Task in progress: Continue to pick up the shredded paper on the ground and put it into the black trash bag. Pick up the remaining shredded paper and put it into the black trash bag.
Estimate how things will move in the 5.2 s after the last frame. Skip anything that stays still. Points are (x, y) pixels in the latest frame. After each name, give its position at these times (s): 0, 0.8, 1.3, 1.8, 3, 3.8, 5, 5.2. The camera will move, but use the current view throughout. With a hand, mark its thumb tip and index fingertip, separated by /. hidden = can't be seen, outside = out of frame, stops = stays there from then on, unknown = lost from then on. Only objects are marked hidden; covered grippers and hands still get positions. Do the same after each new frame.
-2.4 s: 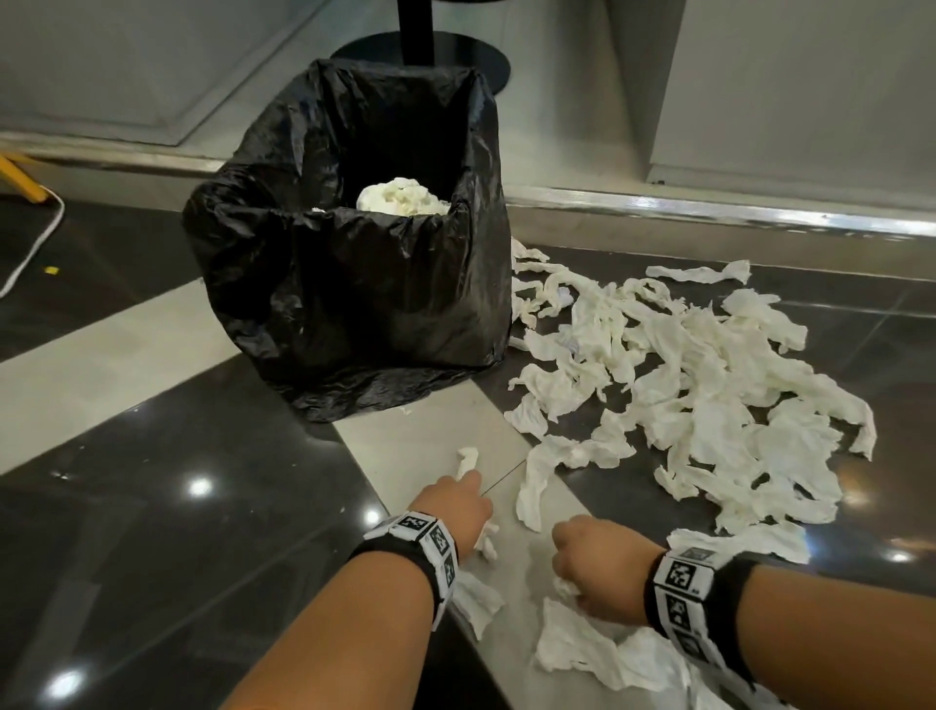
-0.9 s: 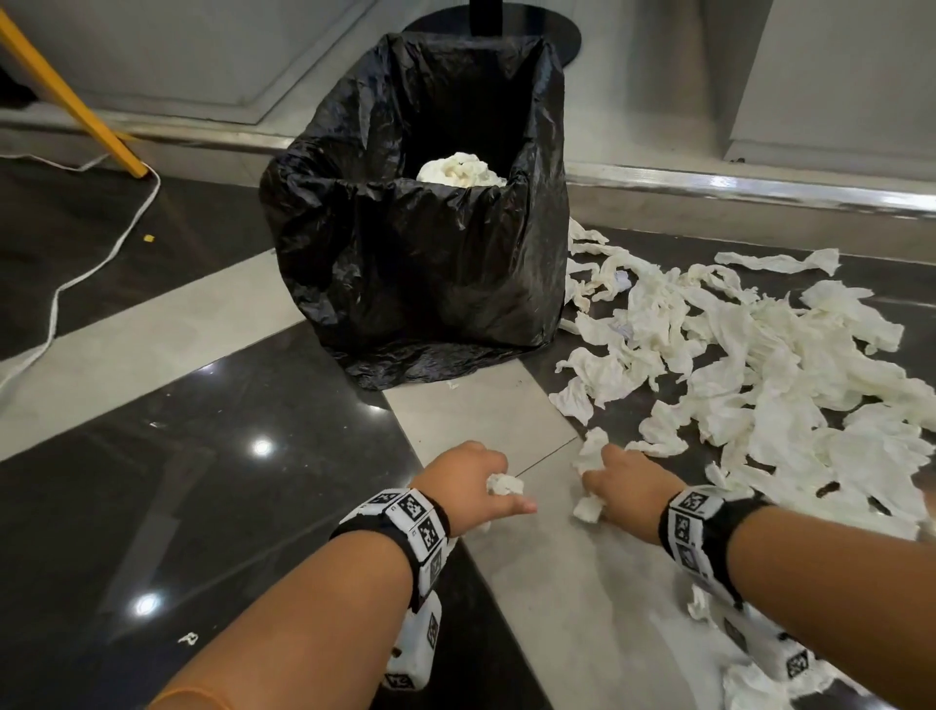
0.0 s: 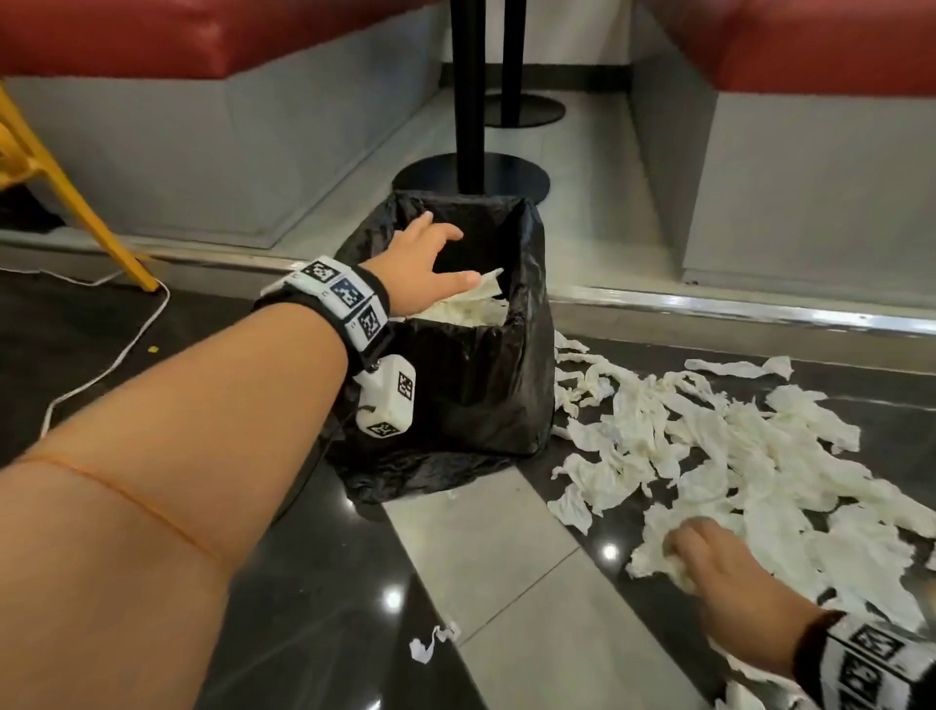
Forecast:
small white paper scrap: (433, 641) (419, 653) (450, 631) hidden hidden hidden hidden hidden
bunch of white paper scraps: hidden outside outside (750, 603) (807, 641) (681, 541) hidden hidden
crumpled white paper piece: (588, 490) (588, 490) (588, 490) (588, 490) (597, 488) (570, 442) (484, 287) hidden
left hand: (474, 279)/(459, 237) (405, 655)/(447, 632) (444, 628)/(447, 632) (407, 639)/(409, 652) (570, 507)/(608, 471) (572, 439)/(561, 449) (484, 283)/(482, 271) (564, 331)/(565, 322)
right hand: (709, 594)/(657, 562) (597, 446)/(579, 426) outside (735, 575)/(732, 586) (806, 645)/(764, 632) (680, 544)/(667, 549) (716, 384)/(688, 375) (823, 514)/(753, 492)

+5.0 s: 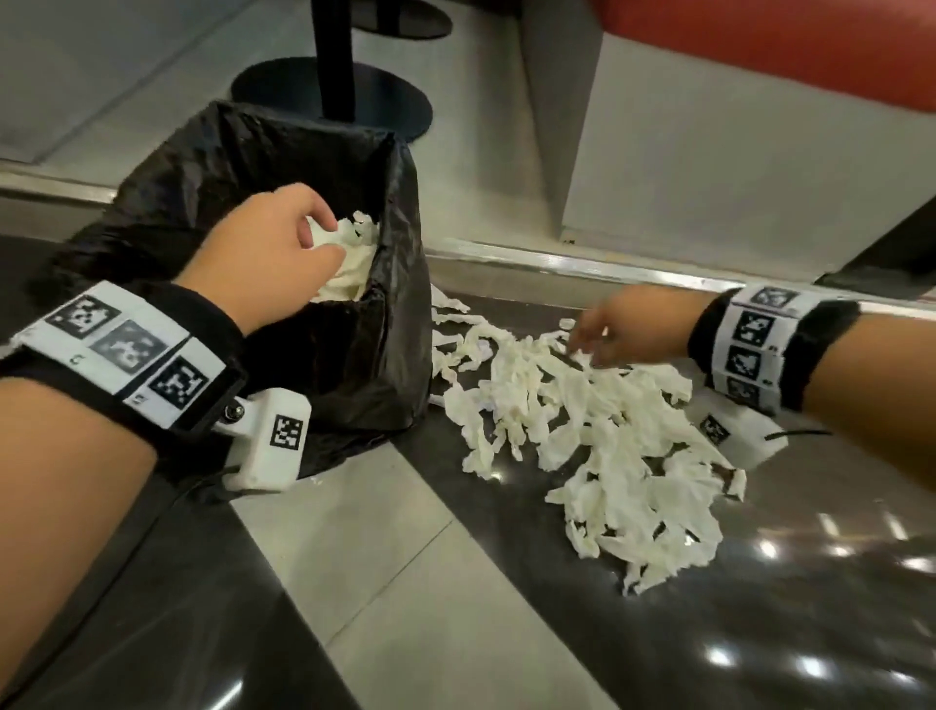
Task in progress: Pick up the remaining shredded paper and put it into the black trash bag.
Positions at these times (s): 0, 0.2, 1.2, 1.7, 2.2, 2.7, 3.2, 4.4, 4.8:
large clump of shredded white paper: (643, 527) (643, 527) (643, 527) (618, 557) (600, 577) (584, 516) (574, 527) (398, 159) (341, 248)
handful of shredded white paper: hidden hidden (695, 409) (671, 501) (641, 479) (656, 482) (644, 468) (592, 483) (679, 326)
left hand: (336, 244)/(333, 228) (436, 306)/(438, 294) (656, 574)/(679, 524) (646, 564)/(633, 562) (635, 651)/(643, 586) (582, 554)/(630, 523) (583, 543)/(581, 535) (452, 100)/(417, 122) (352, 191)/(307, 184)
right hand: (588, 362)/(563, 352) (665, 470)/(612, 453) (707, 430)/(718, 432) (704, 536)/(667, 521) (675, 496)/(649, 464) (696, 482)/(677, 478) (661, 475)/(665, 471) (615, 481)/(593, 482) (659, 352)/(659, 327)

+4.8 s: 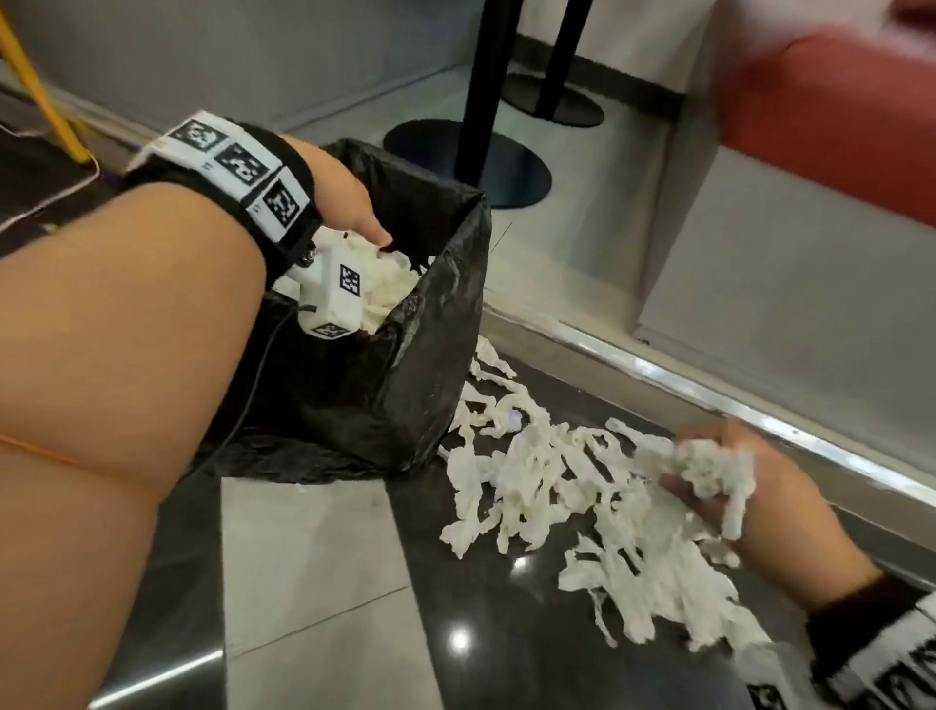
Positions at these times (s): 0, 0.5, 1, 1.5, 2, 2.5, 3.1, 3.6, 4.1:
handful of shredded white paper: (712, 471) (410, 169) (361, 275) hidden hidden hidden hidden hidden hidden
wad of white paper strips: hidden hidden hidden (539, 474) (526, 526) (553, 450) (459, 216) (371, 283) hidden
long white paper strips: hidden hidden hidden hidden hidden (481, 520) (481, 520) (469, 515) (523, 407)
left hand: (393, 230)/(366, 216) (282, 23)/(300, 28) (586, 444)/(602, 439) (527, 524)/(539, 517) (513, 517)/(518, 514) (551, 442)/(548, 441) (481, 218)/(440, 203) (363, 272)/(338, 264) (331, 172)/(309, 185)
right hand: (665, 492)/(666, 461) (379, 232)/(378, 162) (698, 590)/(670, 566) (692, 651)/(667, 610) (597, 596)/(584, 572) (633, 516)/(607, 488) (560, 605)/(522, 567) (510, 511)/(464, 496) (514, 406)/(508, 400)

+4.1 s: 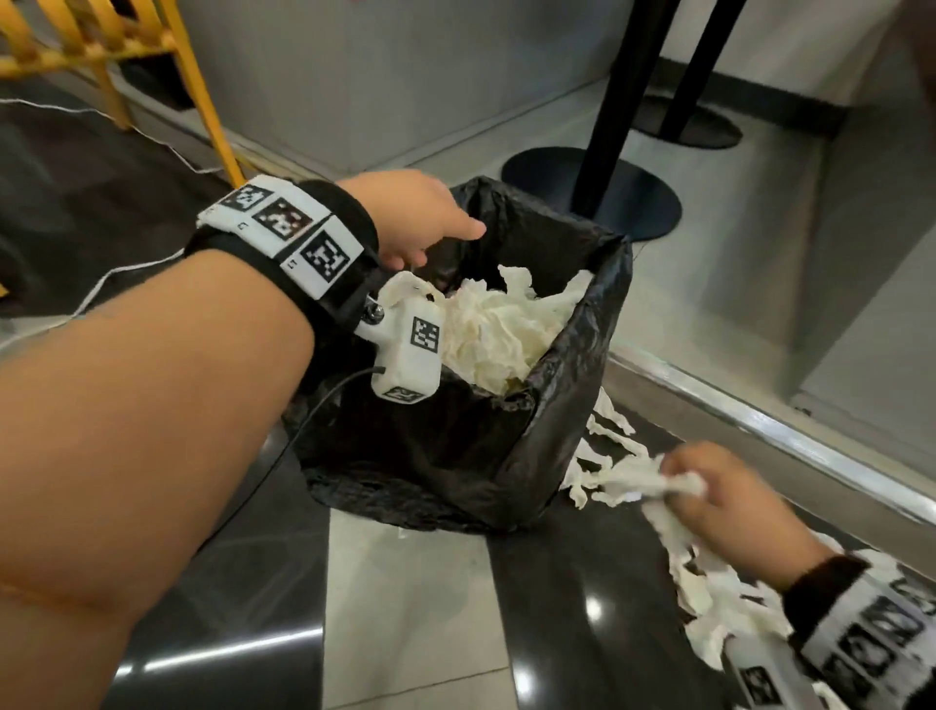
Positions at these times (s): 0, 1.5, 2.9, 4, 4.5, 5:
small bunch of white paper shreds: (588, 471) (555, 519) hidden hidden hidden hidden
bunch of torn white paper: outside outside outside (473, 285) hidden hidden
left hand: (481, 222)/(453, 233) (618, 550)/(612, 544) (614, 175)/(584, 180) unknown
right hand: (659, 493)/(658, 489) outside outside unknown

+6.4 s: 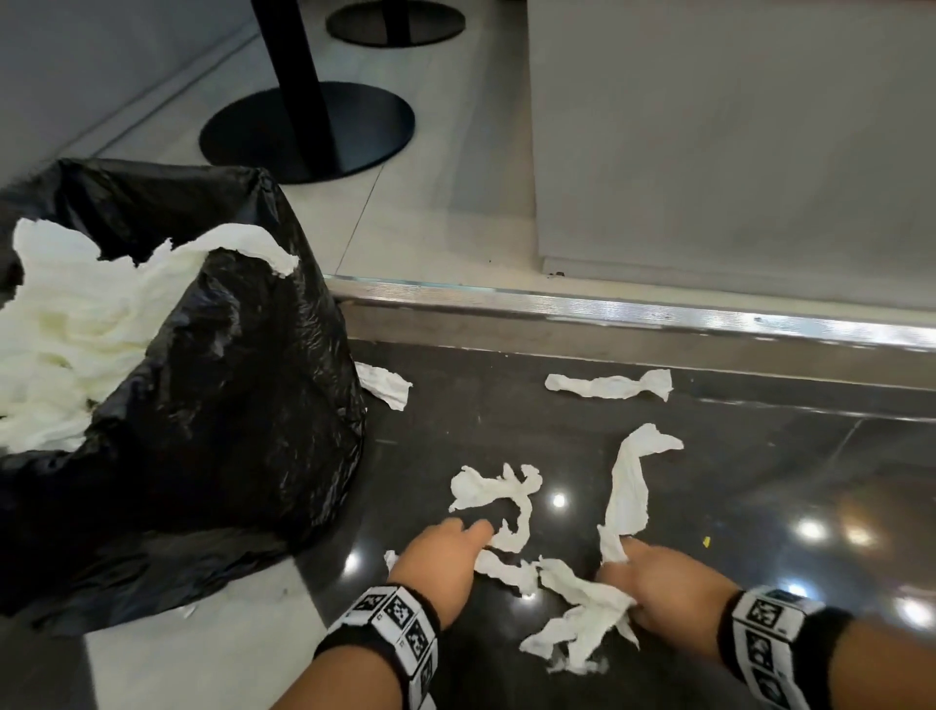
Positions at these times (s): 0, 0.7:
twisted white paper strips: (494, 520) (464, 519)
cluster of white paper shreds: (597, 593) (589, 514)
left hand: (453, 559)/(480, 538) (423, 505)/(423, 508)
right hand: (622, 596)/(590, 586) (611, 524)/(610, 522)

